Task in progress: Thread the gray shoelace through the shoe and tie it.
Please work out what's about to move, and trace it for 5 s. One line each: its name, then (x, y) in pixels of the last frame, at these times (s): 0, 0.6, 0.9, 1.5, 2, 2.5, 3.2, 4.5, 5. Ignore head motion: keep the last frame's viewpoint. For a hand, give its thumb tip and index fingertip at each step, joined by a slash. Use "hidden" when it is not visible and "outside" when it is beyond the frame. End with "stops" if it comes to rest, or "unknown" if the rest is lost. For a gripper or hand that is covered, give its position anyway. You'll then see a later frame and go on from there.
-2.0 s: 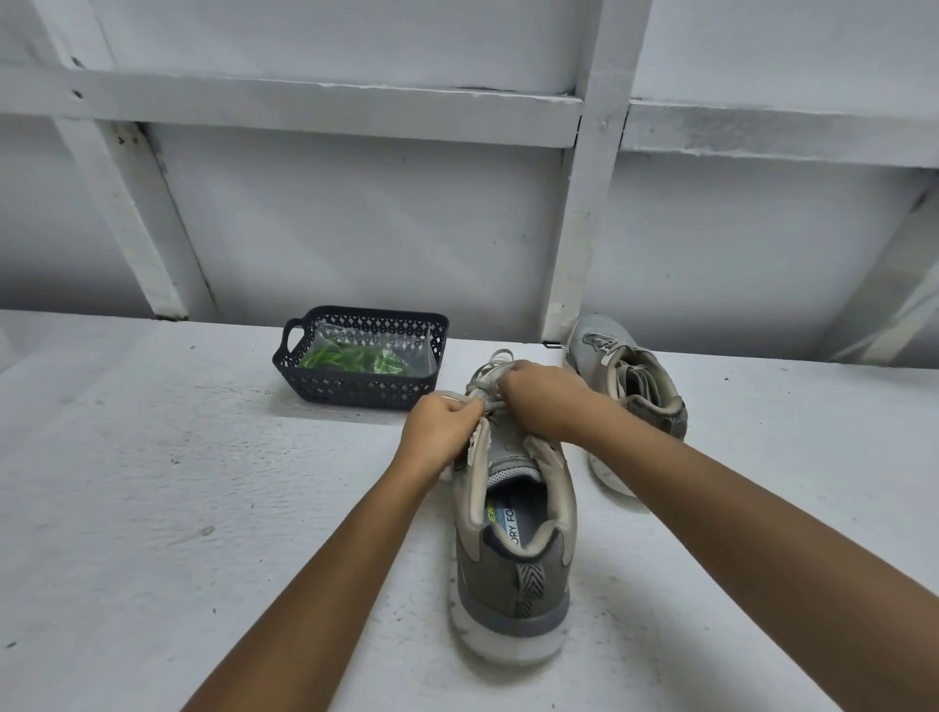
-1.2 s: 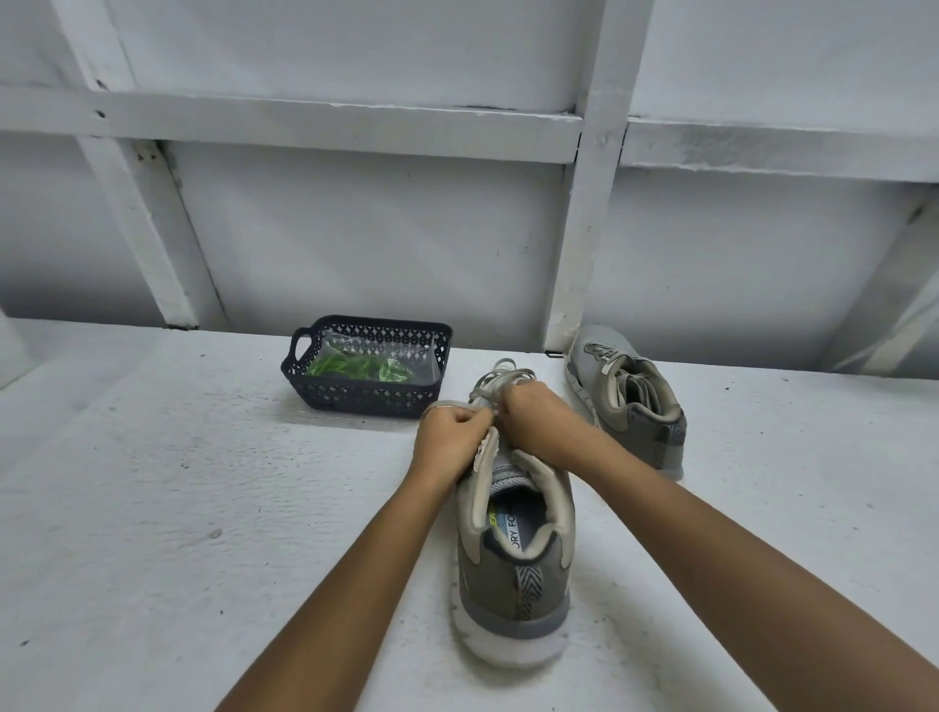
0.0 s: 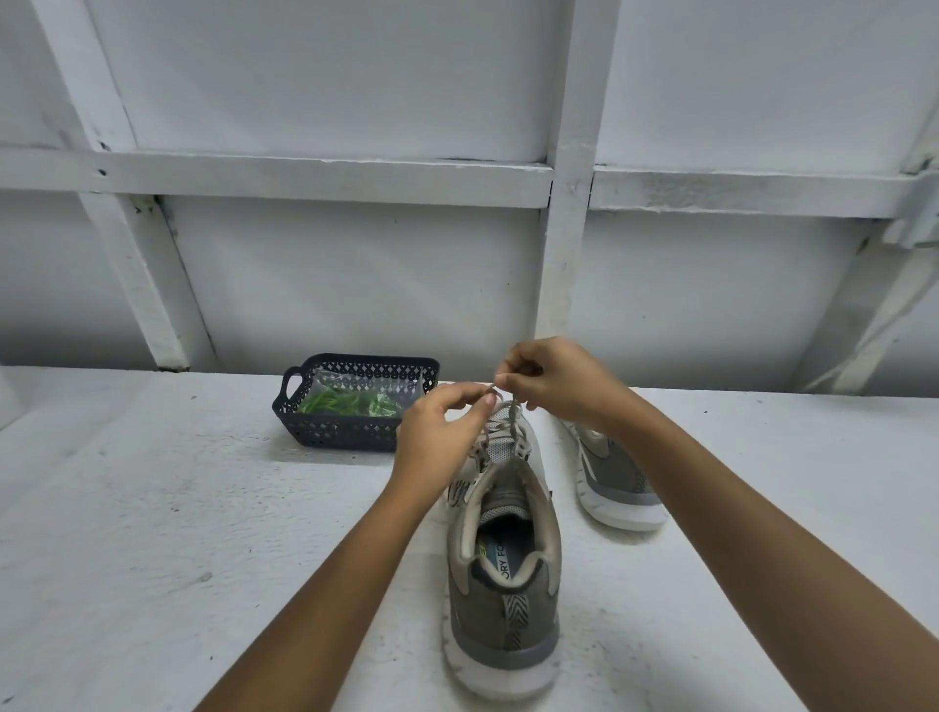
gray shoelace: (503, 417) (508, 414) (510, 411) (500, 411) (502, 409) (496, 418) (478, 413) (500, 415) (442, 485)
left hand: (492, 394)/(496, 386) (506, 402)/(516, 399) (515, 404)/(525, 408) (499, 422)/(500, 410) (503, 404)/(502, 394) (520, 440)/(496, 414) (510, 410)/(504, 443) (517, 434)/(506, 412) (480, 420)/(501, 430)
right hand: (493, 375)/(498, 385) (511, 373)/(507, 375) (521, 371)/(505, 369) (493, 426)/(488, 444) (486, 426)/(505, 446) (500, 409)/(493, 428) (450, 401)/(447, 419) (465, 363)/(457, 379) (481, 441)/(480, 449)

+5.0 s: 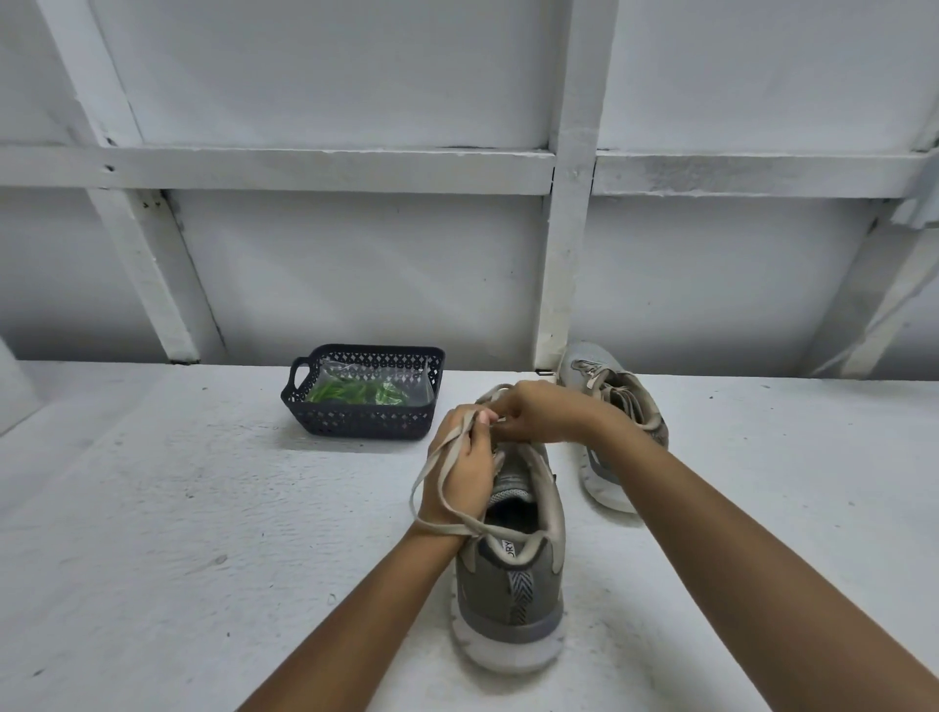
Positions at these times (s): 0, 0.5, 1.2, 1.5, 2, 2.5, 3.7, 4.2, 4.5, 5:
gray shoelace: (448, 470) (469, 422) (479, 486) (492, 455) (498, 459) (468, 479) (434, 393) (403, 425) (415, 430) (458, 405)
left hand: (484, 405)/(504, 415) (512, 431)/(500, 420) (483, 407)/(502, 416) (510, 435)/(492, 422) (489, 428)/(498, 432) (480, 419)/(487, 437) (422, 332)/(475, 375) (411, 393)/(415, 380) (452, 397)/(449, 363) (457, 372)/(457, 392)
right hand: (485, 427)/(484, 435) (473, 317)/(466, 348) (488, 434)/(497, 443) (475, 363)/(480, 388) (483, 368)/(476, 392) (505, 451)/(492, 447) (478, 374)/(457, 379) (440, 376)/(429, 402) (452, 378)/(452, 397) (541, 356)/(534, 357)

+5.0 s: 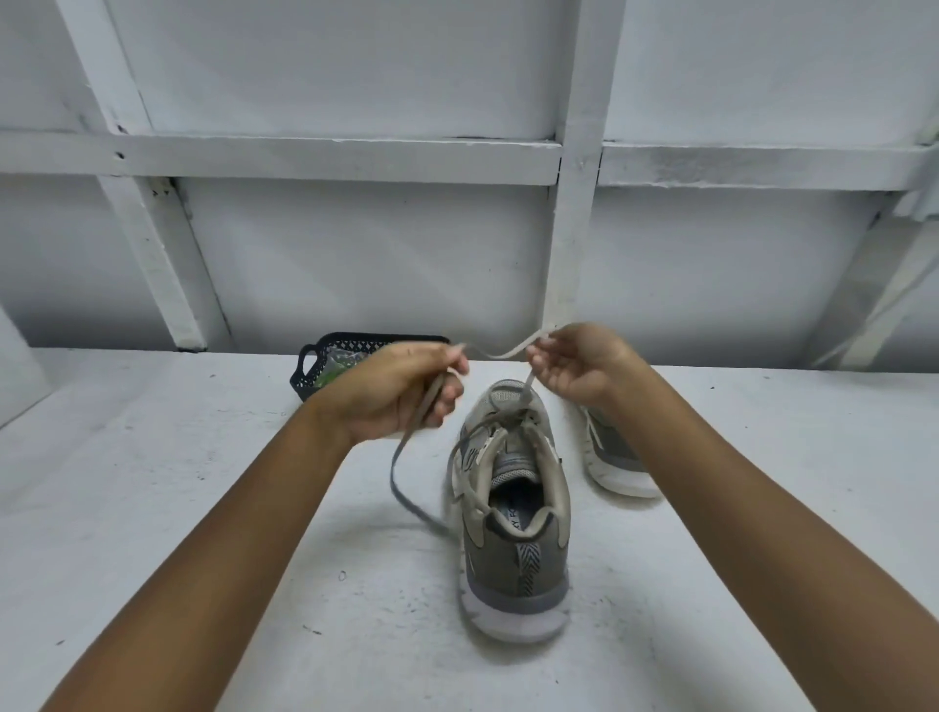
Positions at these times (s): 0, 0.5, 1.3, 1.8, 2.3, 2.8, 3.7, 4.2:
gray shoelace: (467, 389) (486, 375) (504, 416) (491, 414) (519, 406) (526, 410) (524, 408) (462, 418)
left hand: (467, 355)/(467, 375) (491, 258)/(507, 258) (481, 500)/(492, 494) (445, 417)/(458, 411) (531, 395)/(532, 415) (514, 415)/(527, 419) (518, 422)/(520, 424) (348, 356)/(344, 364)
right hand: (547, 342)/(541, 343) (471, 404)/(458, 407) (565, 367)/(557, 371) (589, 341)/(570, 356) (542, 360)/(532, 379) (555, 396)/(546, 408) (536, 398)/(534, 408) (542, 407)/(536, 433)

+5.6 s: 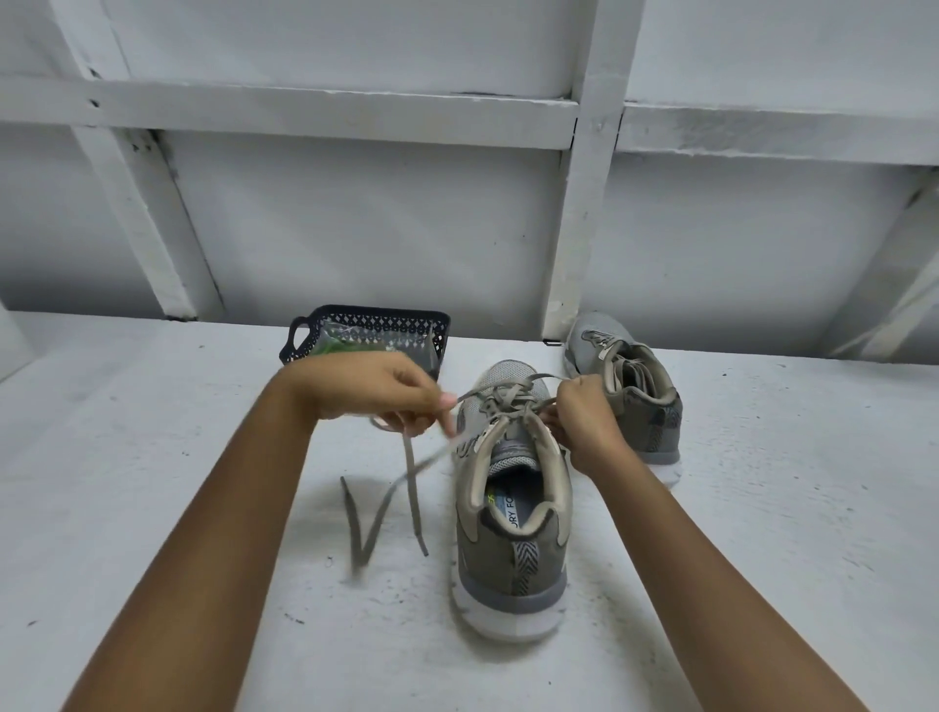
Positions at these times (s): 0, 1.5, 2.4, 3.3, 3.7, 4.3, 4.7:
gray shoelace: (462, 418) (451, 472) (451, 467) (462, 473) (467, 443) (469, 416) (494, 410)
left hand: (468, 406)/(457, 437) (519, 404)/(516, 413) (486, 433)/(487, 440) (478, 405)/(470, 396) (479, 374)/(478, 393) (482, 220)/(512, 230) (504, 357)/(517, 374)
right hand: (565, 397)/(556, 390) (576, 381)/(571, 379) (538, 401)/(538, 406) (554, 403)/(546, 406) (547, 396)/(541, 401) (449, 366)/(445, 401) (569, 277)/(557, 287)

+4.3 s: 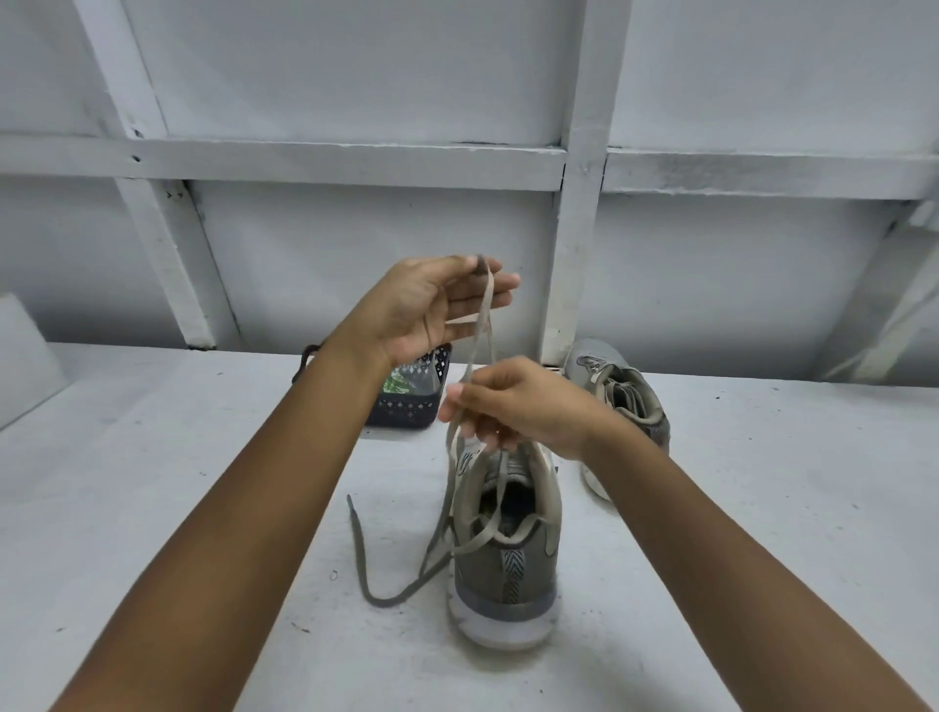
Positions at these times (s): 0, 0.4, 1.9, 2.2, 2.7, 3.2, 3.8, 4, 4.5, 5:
gray shoelace: (464, 433) (489, 429) (494, 469) (495, 468) (497, 473) (500, 451) (505, 455) (500, 470) (504, 464) (510, 481)
left hand: (474, 257)/(501, 266) (497, 380)/(509, 395) (468, 423)/(476, 430) (476, 418)/(475, 426) (485, 417)/(472, 452) (479, 432)/(481, 406) (473, 434)/(483, 421) (472, 435)/(486, 435) (474, 434)/(482, 410) (475, 438)/(488, 425)
right hand: (445, 387)/(441, 419) (558, 307)/(546, 316) (501, 429)/(495, 427) (501, 430)/(493, 426) (495, 434)/(489, 438) (551, 396)/(550, 397) (542, 398)/(539, 413) (493, 422)/(511, 433) (538, 414)/(547, 435) (496, 425)/(502, 428)

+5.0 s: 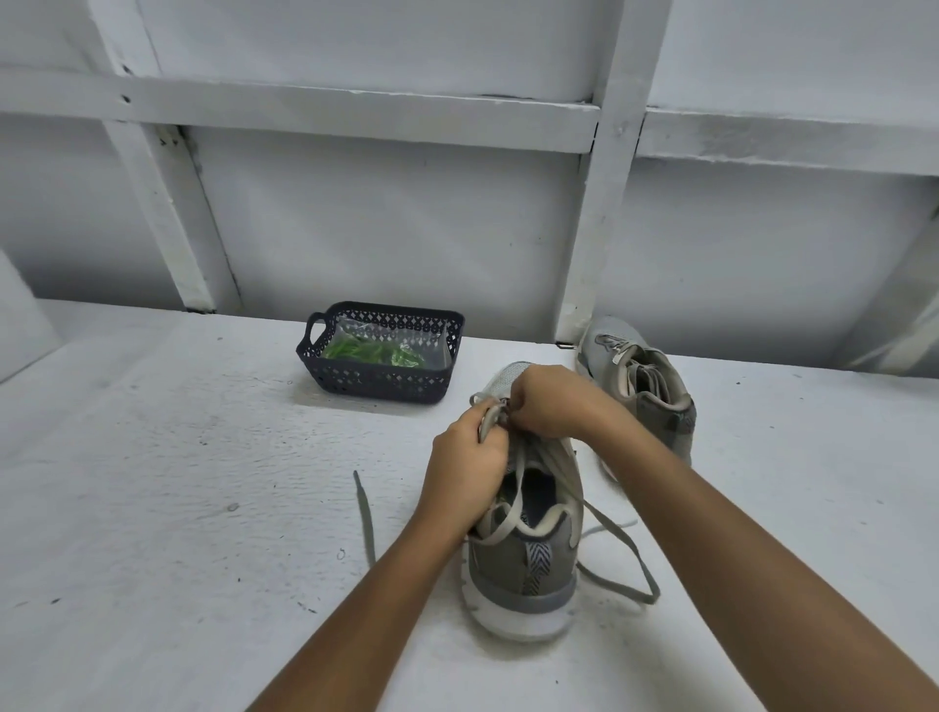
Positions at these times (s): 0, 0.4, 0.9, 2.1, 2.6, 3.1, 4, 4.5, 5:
gray shoelace: (524, 462) (522, 473) (517, 474) (512, 461) (513, 455) (517, 450) (565, 401) (524, 392) (524, 404)
left hand: (491, 418)/(504, 405) (493, 418)/(509, 409) (508, 400)/(513, 409) (520, 394)/(499, 407) (500, 395)/(498, 395) (507, 396)/(500, 398) (594, 349)/(593, 387) (510, 267)/(524, 283) (507, 311)/(474, 358)
right hand: (512, 404)/(517, 408) (535, 455)/(542, 463) (523, 466)/(528, 476) (513, 440)/(511, 434) (516, 442)/(517, 443) (530, 443)/(534, 455) (588, 259)/(575, 250) (552, 354)/(532, 366) (591, 415)/(566, 382)

